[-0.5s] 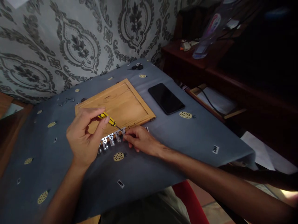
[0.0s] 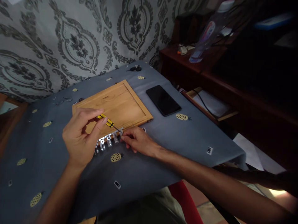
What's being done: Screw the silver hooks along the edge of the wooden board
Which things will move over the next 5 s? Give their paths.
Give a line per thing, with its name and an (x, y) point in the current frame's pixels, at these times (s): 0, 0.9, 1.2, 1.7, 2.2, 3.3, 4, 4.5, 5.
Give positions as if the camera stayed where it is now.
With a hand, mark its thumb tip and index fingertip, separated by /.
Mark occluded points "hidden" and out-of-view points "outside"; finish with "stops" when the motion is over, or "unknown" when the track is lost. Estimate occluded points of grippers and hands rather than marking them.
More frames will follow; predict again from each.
left hand: (105, 118)/(106, 112) (107, 121)/(107, 113) (107, 121)/(106, 114) (107, 121)/(107, 114) (107, 120)/(104, 110) (104, 119)/(107, 109) (107, 120)/(104, 112) (100, 116)/(97, 107) (104, 119)/(104, 110)

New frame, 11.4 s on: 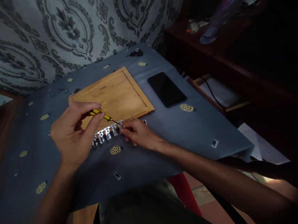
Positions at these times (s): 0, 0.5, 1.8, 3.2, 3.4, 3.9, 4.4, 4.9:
yellow and black screwdriver: (105, 116) (103, 114) (105, 116) (109, 113) (110, 112) (111, 113) (109, 113) (108, 113)
left hand: (103, 113)/(102, 105) (101, 113)/(101, 102) (101, 115)/(100, 106) (110, 110)/(102, 105) (111, 108)/(105, 102) (110, 109)/(110, 101) (110, 106)/(108, 100) (106, 102)/(112, 102)

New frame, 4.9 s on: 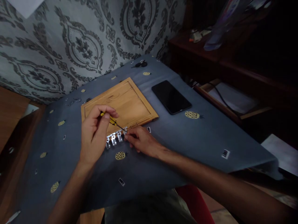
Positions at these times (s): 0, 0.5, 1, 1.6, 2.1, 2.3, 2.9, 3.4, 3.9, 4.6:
yellow and black screwdriver: (112, 121) (117, 126) (113, 121) (113, 125) (117, 126) (113, 124) (115, 127) (115, 126) (117, 126) (118, 126)
left hand: (110, 112)/(116, 111) (109, 95)/(115, 105) (109, 98)/(111, 99) (110, 96)/(113, 101) (117, 105)/(117, 98) (118, 102)/(117, 99) (118, 100)/(118, 98) (107, 94)/(115, 101) (110, 93)/(117, 98) (96, 90)/(112, 101)

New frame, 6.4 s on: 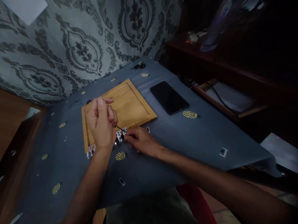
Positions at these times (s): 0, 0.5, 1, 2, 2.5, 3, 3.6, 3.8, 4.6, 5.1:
left hand: (102, 93)/(112, 104) (116, 105)/(122, 103) (111, 100)/(120, 103) (116, 101)/(123, 100) (114, 103)/(118, 104) (114, 97)/(118, 107) (109, 104)/(112, 106) (109, 101)/(114, 107) (111, 99)/(114, 103) (108, 92)/(117, 104)

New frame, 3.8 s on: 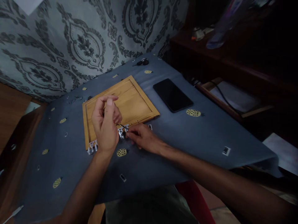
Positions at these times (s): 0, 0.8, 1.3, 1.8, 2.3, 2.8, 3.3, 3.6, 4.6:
left hand: (114, 95)/(118, 102) (115, 93)/(118, 97) (113, 85)/(122, 99) (116, 92)/(119, 98) (110, 85)/(121, 98) (110, 89)/(120, 99) (110, 91)/(119, 96) (110, 90)/(116, 98) (111, 99)/(114, 104)
right hand: (127, 134)/(128, 140) (127, 134)/(127, 140) (127, 134)/(127, 140) (127, 134)/(128, 140) (127, 134)/(128, 140) (127, 134)/(130, 141) (125, 135)/(128, 141) (122, 136)/(126, 140) (118, 140)/(126, 141)

